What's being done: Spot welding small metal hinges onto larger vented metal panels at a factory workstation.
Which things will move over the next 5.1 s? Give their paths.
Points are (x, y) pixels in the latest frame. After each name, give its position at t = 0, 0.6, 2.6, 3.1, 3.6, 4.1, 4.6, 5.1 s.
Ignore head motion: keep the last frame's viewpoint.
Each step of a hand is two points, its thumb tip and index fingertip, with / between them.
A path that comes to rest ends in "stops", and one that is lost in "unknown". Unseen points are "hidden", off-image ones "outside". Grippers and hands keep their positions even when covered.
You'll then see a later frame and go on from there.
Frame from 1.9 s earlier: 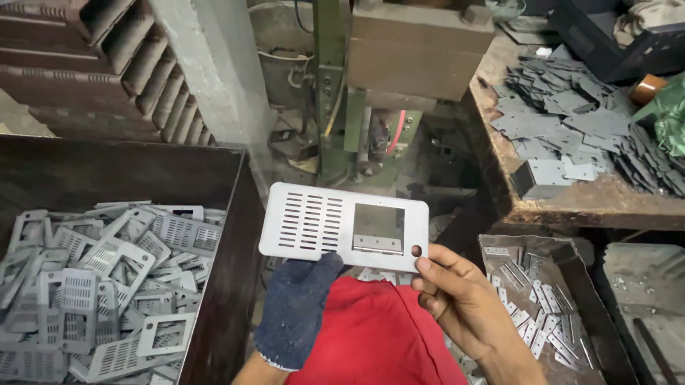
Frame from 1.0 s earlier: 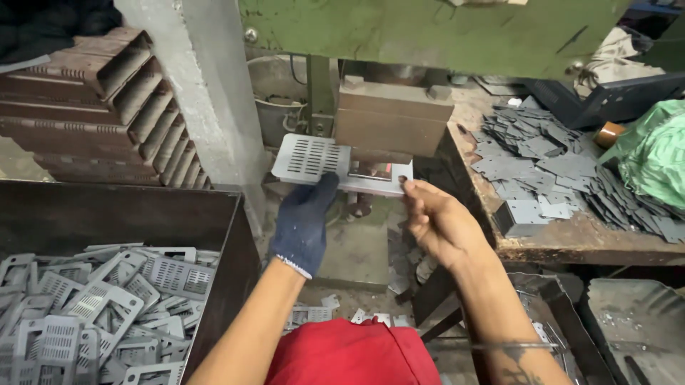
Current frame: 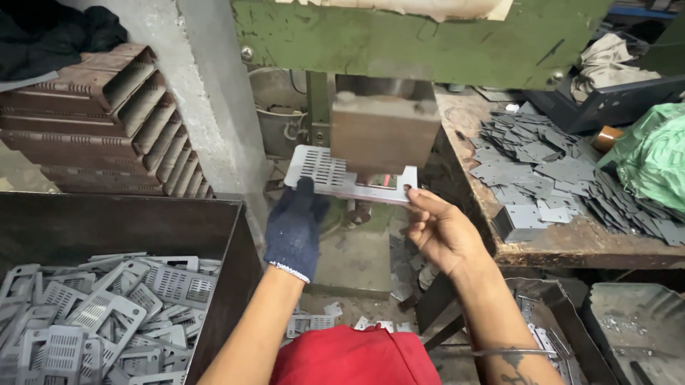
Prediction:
grey vented metal panel: (349, 179) (350, 187) hidden hidden (351, 330) (365, 287) (373, 302) (374, 307)
small square metal plate: hidden (528, 215) (530, 212) (532, 213) (456, 207) (365, 308) (369, 324) (369, 331)
right hand: (416, 193)/(412, 193) (427, 194)/(423, 195) (514, 222)/(558, 221) (521, 218)/(562, 220) (462, 227)/(491, 207) (371, 342)/(390, 286) (397, 310)/(392, 300) (398, 314)/(391, 302)

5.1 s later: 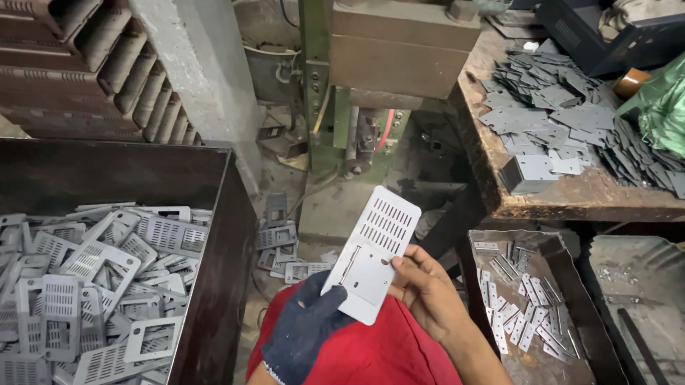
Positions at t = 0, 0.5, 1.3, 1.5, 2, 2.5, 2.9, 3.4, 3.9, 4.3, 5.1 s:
grey vented metal panel: (371, 253) (377, 255) (372, 258) (373, 258) (373, 258) (373, 256) (372, 253) (373, 249) (374, 244) (397, 217) (380, 149)
small square metal plate: (367, 276) (372, 279) (364, 280) (365, 280) (365, 280) (364, 279) (362, 277) (365, 271) (366, 267) (389, 242) (384, 155)
left hand: (338, 289)/(346, 274) (341, 291)/(350, 276) (335, 286)/(341, 273) (336, 286)/(342, 273) (335, 285)/(342, 272) (336, 283)/(341, 271) (335, 283)/(339, 268) (337, 280)/(339, 263) (338, 274)/(341, 258) (359, 246)/(363, 230) (356, 159)/(361, 156)
right hand: (396, 260)/(389, 248) (394, 262)/(396, 254) (392, 269)/(393, 260) (393, 269)/(393, 259) (393, 269)/(394, 258) (393, 267)/(394, 257) (391, 265)/(393, 255) (394, 259)/(395, 248) (394, 255)/(397, 244) (420, 227)/(421, 215) (409, 135)/(416, 129)

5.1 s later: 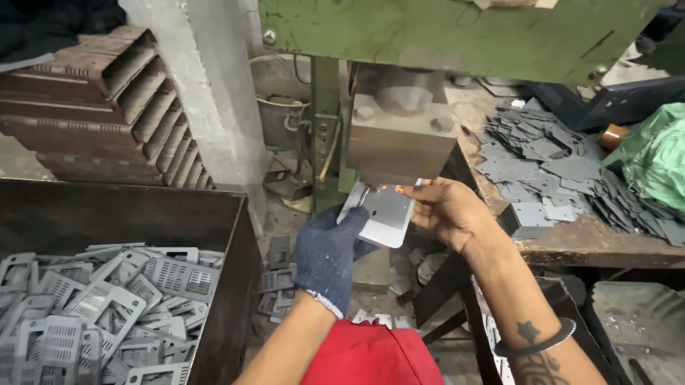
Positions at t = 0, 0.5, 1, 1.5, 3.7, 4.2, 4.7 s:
small square metal plate: (387, 209) (388, 205) (391, 204) (396, 198) hidden hidden hidden
grey vented metal panel: hidden hidden hidden hidden (226, 354) (147, 292) (303, 315)
left hand: (361, 212)/(366, 209) (373, 231)/(352, 193) (379, 226)/(354, 189) (383, 218)/(361, 182) (222, 379)/(223, 367) (138, 292)/(143, 283) (291, 313)/(292, 291)
right hand: (410, 190)/(417, 185) (413, 188)/(413, 184) (419, 181)/(411, 172) (421, 171)/(418, 167) unknown

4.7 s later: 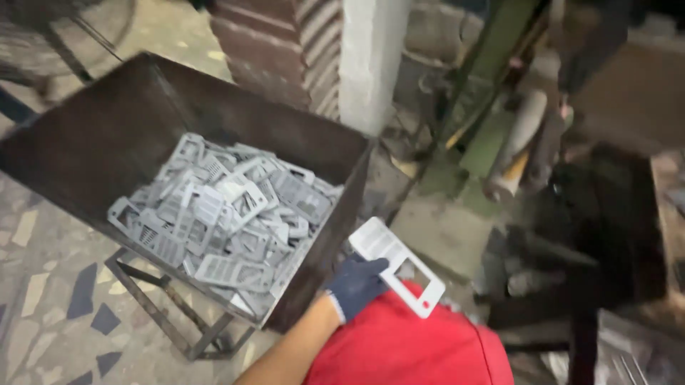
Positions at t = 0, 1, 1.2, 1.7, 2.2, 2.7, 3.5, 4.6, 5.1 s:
grey vented metal panel: (397, 266) (440, 323) (440, 323) (442, 320) (442, 325) (438, 317) (443, 325) (439, 323) (445, 320)
small metal hinge: hidden hidden outside outside (471, 346) (442, 346) (446, 354) (443, 351) (452, 348)
left hand: (386, 260)/(392, 242) (432, 329)/(438, 313) (431, 331)/(436, 315) (435, 334)/(440, 316) (436, 346)/(441, 333) (429, 343)/(435, 336) (435, 341)/(444, 326) (435, 340)/(442, 327) (437, 334)/(447, 314)
right hand: (577, 383)/(577, 359) outside outside outside (477, 354)/(479, 336) (445, 352)/(456, 341) (436, 302)/(448, 290) (466, 371)/(470, 364) (479, 365)/(479, 359)

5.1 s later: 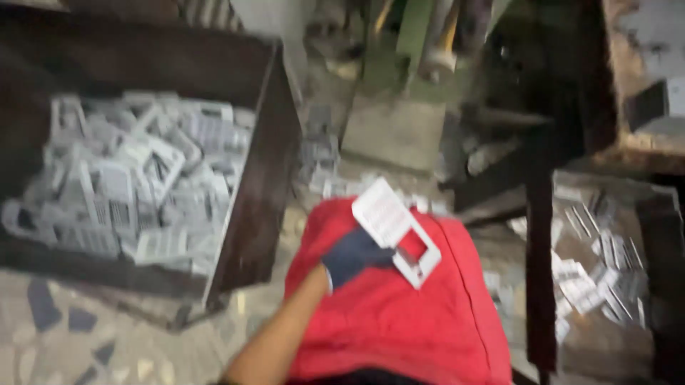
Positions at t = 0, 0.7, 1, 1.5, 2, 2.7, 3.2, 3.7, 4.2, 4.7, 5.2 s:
grey vented metal panel: (396, 232) (386, 232) (391, 237) (394, 238) (398, 239) (396, 241) (394, 240) (395, 242) (411, 215) (442, 127) (435, 42)
small metal hinge: (407, 258) (404, 247) (408, 258) (411, 258) (414, 260) (413, 260) (412, 260) (412, 262) (438, 237) (487, 161) (477, 69)
left hand: (390, 249)/(397, 225) (377, 251)/(381, 241) (384, 257)/(388, 249) (390, 254)/(394, 245) (387, 255)/(388, 244) (385, 258)/(388, 245) (383, 256)/(387, 247) (384, 258)/(387, 248) (397, 231)/(401, 212) (424, 159)/(422, 117) (408, 63)/(403, 36)
right hand: (437, 262)/(437, 256) (455, 260)/(450, 257) (435, 274)/(426, 266) (433, 278)/(428, 265) (437, 278)/(434, 262) (438, 278)/(433, 259) (437, 277)/(432, 261) (437, 279)/(433, 261) (483, 264)/(466, 243) (559, 197)/(534, 180) (563, 92)/(540, 75)

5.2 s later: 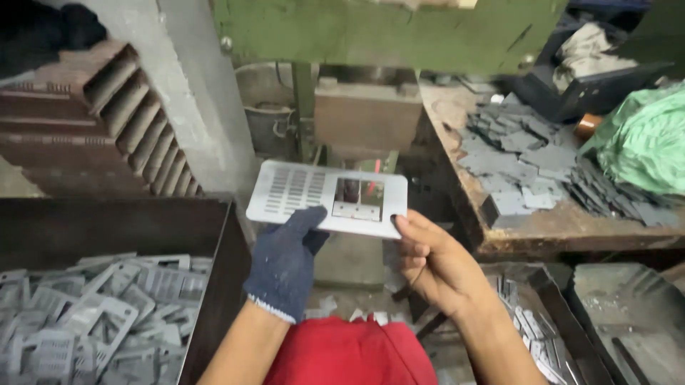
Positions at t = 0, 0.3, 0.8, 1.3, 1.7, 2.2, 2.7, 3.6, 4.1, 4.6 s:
grey vented metal panel: (327, 199) (334, 180) (333, 170) (331, 175) (342, 176) (341, 177) (317, 169) (323, 303) (342, 310) (362, 317)
small metal hinge: (356, 211) (358, 193) (356, 177) (361, 179) (365, 180) hidden hidden hidden hidden (343, 334)
small square metal plate: (510, 202) (510, 202) (510, 202) (510, 202) (510, 202) (510, 202) (510, 202) (510, 202) (532, 204) (450, 224)
left hand: (314, 213)/(310, 196) (320, 194)/(323, 188) (324, 173)/(320, 172) (308, 190)/(306, 172) (299, 182)/(301, 174) (301, 180)/(303, 173) (273, 172)/(277, 170) (255, 234)/(264, 227) unknown
right hand: (406, 218)/(393, 209) (404, 197)/(398, 195) (396, 178)/(392, 178) (395, 180)/(393, 184) (408, 182)/(405, 184) (409, 184)/(407, 186) (382, 182)/(380, 183) (571, 251)/(568, 254) (518, 214)/(556, 207) (459, 249)/(499, 211)

